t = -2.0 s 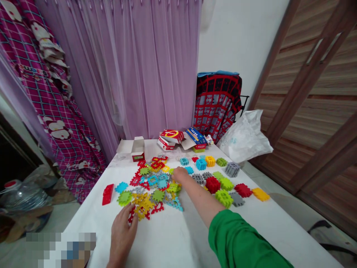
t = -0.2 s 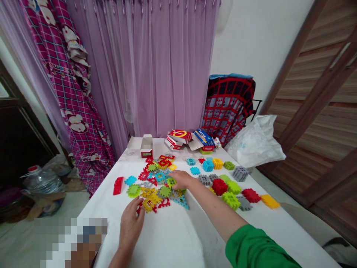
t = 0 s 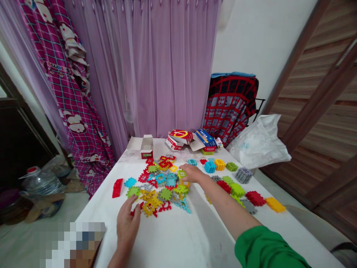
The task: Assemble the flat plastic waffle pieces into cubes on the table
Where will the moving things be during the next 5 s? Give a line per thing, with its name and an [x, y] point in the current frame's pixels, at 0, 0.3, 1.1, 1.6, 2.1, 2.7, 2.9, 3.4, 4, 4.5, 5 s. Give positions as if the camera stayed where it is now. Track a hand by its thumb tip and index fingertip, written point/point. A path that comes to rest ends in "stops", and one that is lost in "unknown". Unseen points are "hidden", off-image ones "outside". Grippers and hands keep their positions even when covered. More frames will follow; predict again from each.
green square waffle piece: hidden [182, 188] [182, 188] [182, 188] [186, 183] [186, 181] [186, 182] [186, 180] [186, 168] stops
left hand: [137, 203]/[137, 196] [131, 193]/[131, 188] [132, 194]/[132, 189] [132, 193]/[132, 188] [133, 193]/[132, 188] [133, 193]/[133, 188] [133, 193]/[133, 188] [134, 193]/[133, 188] [140, 189]/[140, 185] stops
right hand: [183, 180]/[178, 169] [189, 175]/[183, 165] [183, 183]/[181, 182] [184, 182]/[184, 184] [193, 180]/[190, 179] [190, 188]/[186, 176] [194, 183]/[184, 177] [187, 187]/[187, 178] [190, 172]/[182, 160] [189, 173]/[179, 163] [189, 174]/[179, 164]

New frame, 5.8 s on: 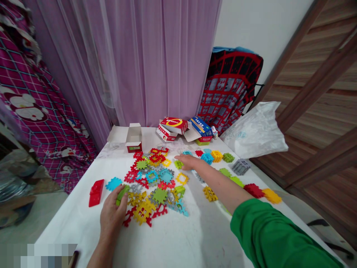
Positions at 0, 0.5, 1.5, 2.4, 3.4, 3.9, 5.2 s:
left hand: [125, 193]/[124, 186] [125, 192]/[124, 185] [137, 211]/[130, 199] [141, 216]/[134, 201] [144, 217]/[142, 199] [143, 216]/[137, 198] [146, 218]/[140, 199]
right hand: [184, 169]/[173, 159] [181, 165]/[174, 159] [180, 200]/[174, 191] [181, 199]/[176, 190] [181, 199]/[175, 194] [185, 194]/[180, 193] [176, 196]/[171, 193]

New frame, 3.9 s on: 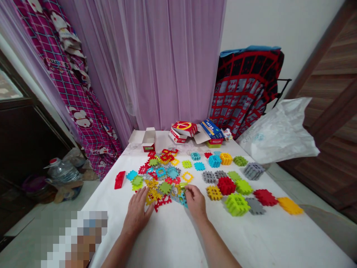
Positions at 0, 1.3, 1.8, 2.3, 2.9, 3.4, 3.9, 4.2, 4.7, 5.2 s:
yellow toothed frame piece: hidden hidden hidden [180, 190] [178, 200] [183, 194] [198, 189] [196, 190] [196, 190] [196, 186]
left hand: [152, 203]/[149, 189] [155, 205]/[151, 190] [154, 204]/[151, 189] [157, 203]/[155, 191] [173, 195]/[173, 197] [177, 194]/[177, 193] [171, 209]/[172, 204] [179, 200]/[180, 196] [194, 186]/[190, 191] [192, 182]/[189, 187]
right hand: [188, 190]/[184, 188] [180, 191]/[176, 187] [178, 192]/[173, 186] [184, 188]/[182, 188] [186, 204]/[182, 195] [186, 201]/[188, 194] [199, 196]/[203, 193] [199, 198]/[202, 196] [199, 198]/[202, 195] [210, 205]/[212, 219]

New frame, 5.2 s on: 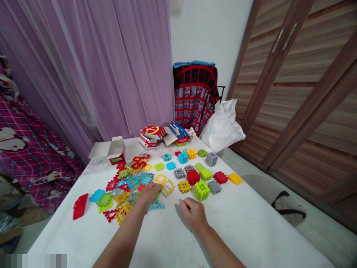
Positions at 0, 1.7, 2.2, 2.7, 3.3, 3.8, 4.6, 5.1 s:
yellow toothed frame piece: [168, 187] hidden [184, 184] stops
right hand: [181, 200]/[185, 213] [221, 180]/[218, 189] [220, 180]/[218, 190] [219, 181]/[217, 188] [219, 181]/[216, 189] [218, 180]/[216, 189] [211, 179]/[209, 184] [154, 198]/[153, 189]

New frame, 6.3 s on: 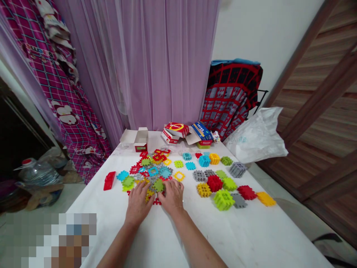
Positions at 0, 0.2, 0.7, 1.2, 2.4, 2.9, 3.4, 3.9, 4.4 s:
green round gear piece: [159, 185] [161, 184] [220, 162] [226, 170] hidden hidden hidden [219, 171] [219, 171]
right hand: [161, 191]/[162, 185] [162, 190]/[164, 183] [218, 167]/[224, 163] [225, 172]/[231, 171] [220, 174]/[219, 168] [218, 174]/[219, 169] [216, 170]/[217, 166] stops

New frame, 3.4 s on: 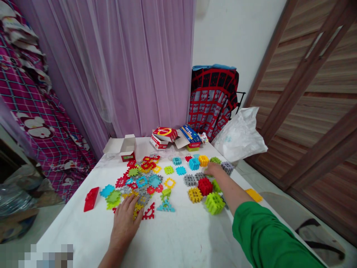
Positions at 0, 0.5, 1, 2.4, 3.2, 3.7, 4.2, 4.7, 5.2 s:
light blue square waffle piece: [155, 181] [155, 181] [155, 181] [155, 181] [155, 181] [155, 181] [155, 181] [157, 182] [160, 194]
right hand: [206, 173]/[207, 168] [207, 172]/[207, 167] [207, 174]/[208, 169] [207, 175]/[208, 170] [206, 176]/[208, 171] [187, 169]/[185, 166] [154, 191]/[155, 182] [163, 184]/[161, 187] [166, 195]/[164, 194]

